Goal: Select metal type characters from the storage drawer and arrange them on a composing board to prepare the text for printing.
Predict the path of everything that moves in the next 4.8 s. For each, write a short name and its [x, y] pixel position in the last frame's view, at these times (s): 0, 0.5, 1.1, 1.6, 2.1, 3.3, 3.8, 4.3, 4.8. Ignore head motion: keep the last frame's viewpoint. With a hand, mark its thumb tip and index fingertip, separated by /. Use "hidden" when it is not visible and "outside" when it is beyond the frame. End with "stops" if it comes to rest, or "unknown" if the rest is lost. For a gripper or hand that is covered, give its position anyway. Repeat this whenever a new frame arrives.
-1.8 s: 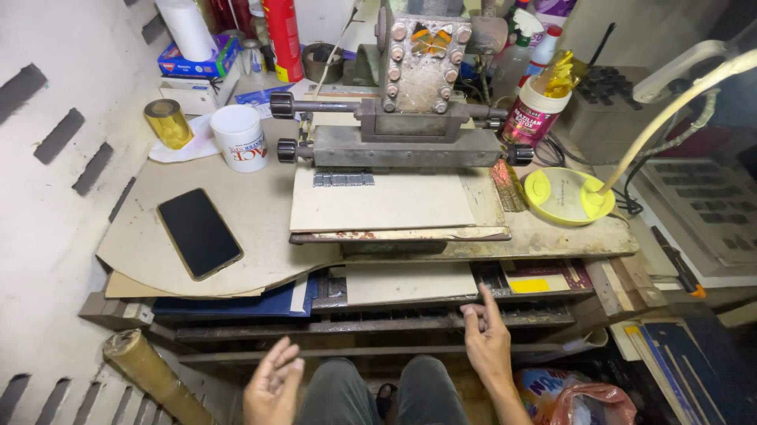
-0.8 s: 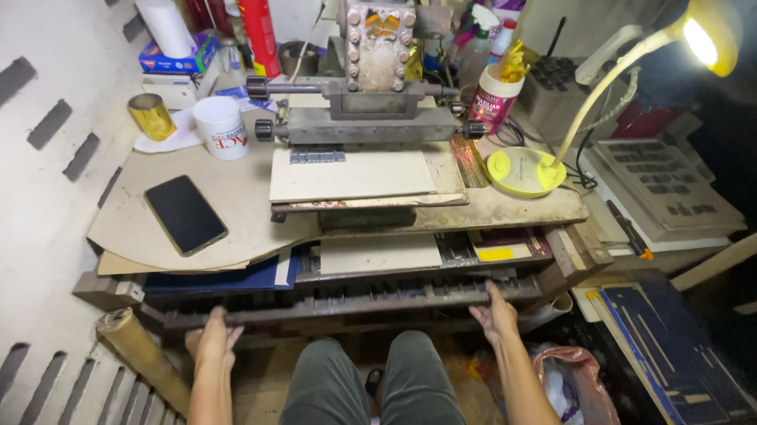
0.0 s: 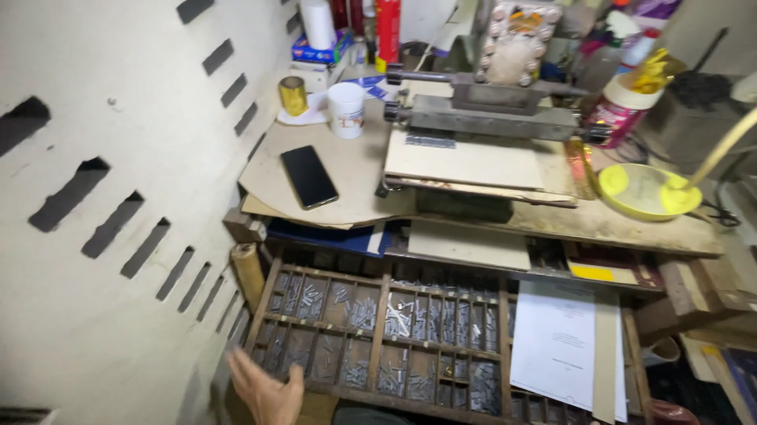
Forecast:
printed white paper sheet: [563, 345] [563, 345] [560, 339] [564, 338] [570, 339] [524, 282] stops
left hand: [294, 365]/[233, 348] [342, 255]/[347, 236] [366, 269]/[355, 246] [524, 344]/[511, 314] [539, 330]/[520, 323] [587, 243]/[570, 218] unknown
right hand: [662, 398]/[662, 403] [446, 367]/[442, 371] [587, 389]/[622, 391] [601, 397]/[625, 391] [605, 395]/[623, 389] outside unknown

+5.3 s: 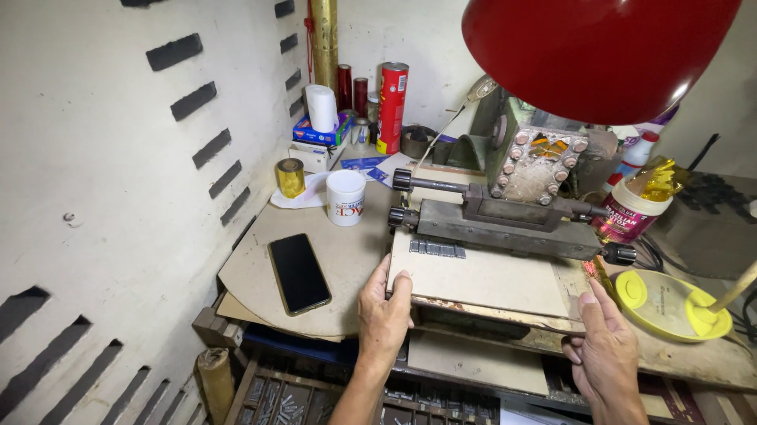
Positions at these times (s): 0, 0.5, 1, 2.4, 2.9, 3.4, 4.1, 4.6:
cream composing board: [483, 276] [486, 300] [488, 312] stops
short line of metal type: [447, 250] [447, 250] [447, 250] [447, 250] [447, 250] [447, 250] [447, 250] [446, 305]
left hand: [403, 276]/[396, 251] [397, 322]/[386, 290] [389, 331]/[366, 283] [370, 284]/[404, 277] [382, 288]/[407, 273] [392, 285]/[410, 269] [363, 333]/[370, 314] [363, 344]/[368, 323]
right hand: [586, 293]/[589, 278] [607, 351]/[610, 325] [614, 374]/[619, 342] [481, 320]/[470, 279] [483, 322]/[470, 280] [485, 319]/[471, 280] [472, 329]/[460, 291] [433, 328]/[429, 295]

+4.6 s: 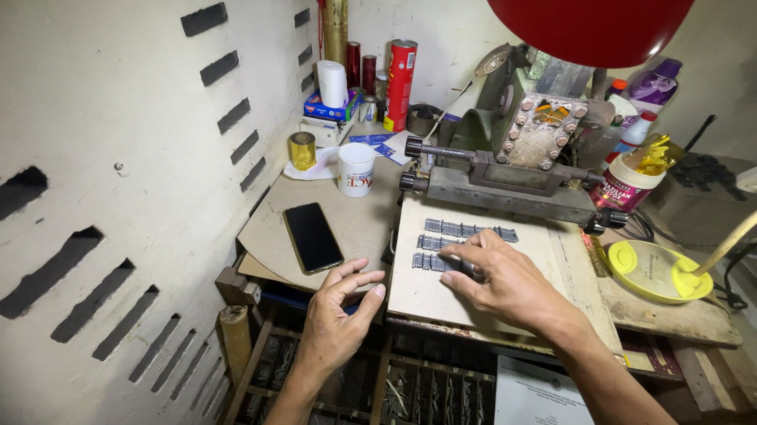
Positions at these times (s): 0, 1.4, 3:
short line of metal type: [453, 266] [426, 287] [380, 279]
left hand: [380, 291]/[383, 275] [418, 333]/[403, 278] outside/[308, 403]
right hand: [443, 279]/[439, 253] [418, 294]/[416, 276] outside/[544, 403]

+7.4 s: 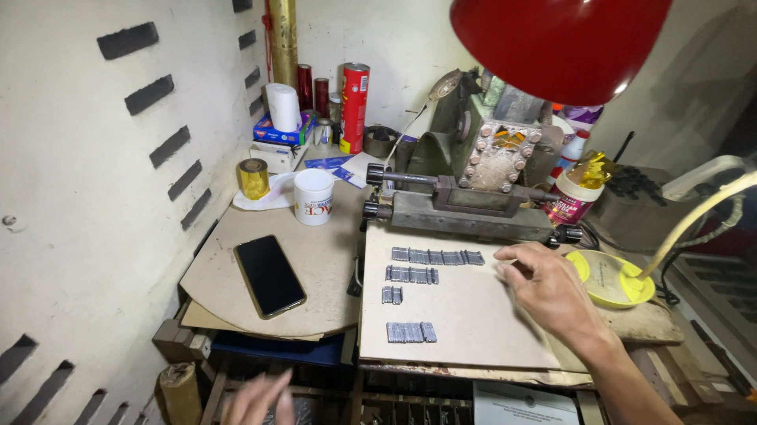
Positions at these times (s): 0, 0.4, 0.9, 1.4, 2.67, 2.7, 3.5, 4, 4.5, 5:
long line of metal type: [438, 256] [438, 256] [446, 260] [445, 260] [458, 261] [456, 262] [449, 259] stops
left hand: [298, 377]/[302, 355] [376, 251]/[374, 270] [410, 252]/[401, 284] [417, 248]/[404, 283] [401, 248]/[390, 283] [400, 247]/[392, 284] [403, 248]/[394, 281] stops
right hand: [496, 270]/[492, 261] [486, 267]/[476, 246] [491, 265]/[480, 245] [472, 268]/[466, 248] [504, 264]/[492, 247] [497, 267]/[484, 251] [445, 266]/[433, 239] [438, 262]/[423, 231] stops

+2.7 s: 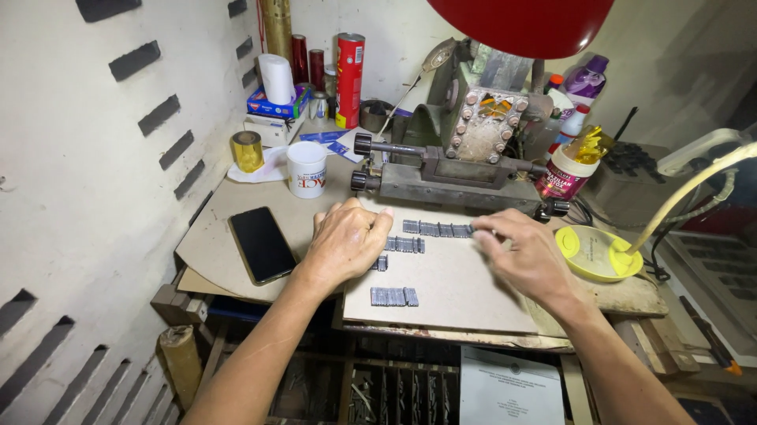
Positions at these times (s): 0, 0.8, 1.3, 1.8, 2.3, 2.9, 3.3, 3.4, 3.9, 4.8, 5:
long line of metal type: [442, 230] [434, 227] [435, 226] [435, 226] [435, 226] [438, 228] [442, 228] [443, 229] [453, 230] [469, 232] [468, 232]
left hand: [385, 214]/[378, 250] [388, 214]/[380, 247] [390, 213]/[382, 247] [389, 214]/[384, 246] [390, 214]/[384, 245] [398, 215]/[391, 243] [427, 219]/[410, 244] [429, 222]/[411, 246] [442, 220]/[417, 237] [443, 217]/[409, 235] [444, 218]/[408, 233]
right hand: [482, 236]/[470, 220] [430, 233]/[419, 208] [423, 230]/[410, 199] [425, 231]/[412, 201] [422, 230]/[409, 199] [429, 233]/[414, 203] [432, 234]/[418, 203] [432, 234]/[418, 202] [458, 219]/[442, 195] [505, 236]/[492, 217] [503, 236]/[492, 216]

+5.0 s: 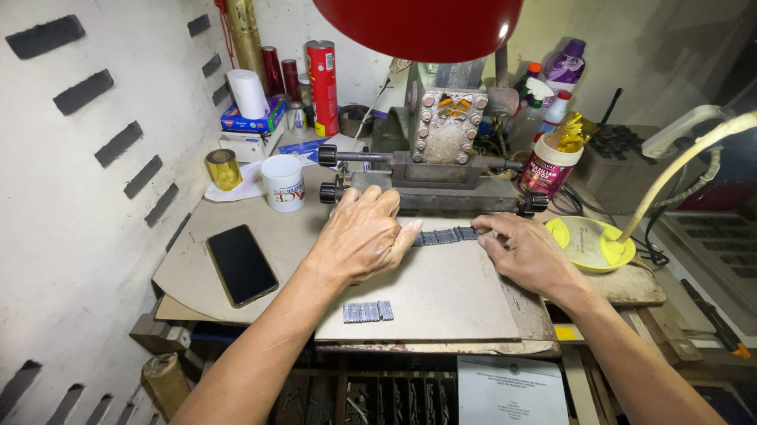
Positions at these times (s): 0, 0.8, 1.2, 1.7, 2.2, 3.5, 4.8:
left hand: [416, 227]/[383, 244] [420, 229]/[385, 249] [426, 233]/[386, 251] [437, 251]/[393, 260] [438, 264]/[396, 270] [324, 324]/[336, 290] [360, 327]/[369, 297]
right hand: [483, 239]/[471, 218] [417, 242]/[403, 229] [417, 248]/[421, 247] [420, 258]/[413, 250] [424, 262]/[413, 257] [409, 311]/[399, 297] [394, 320]/[388, 300]

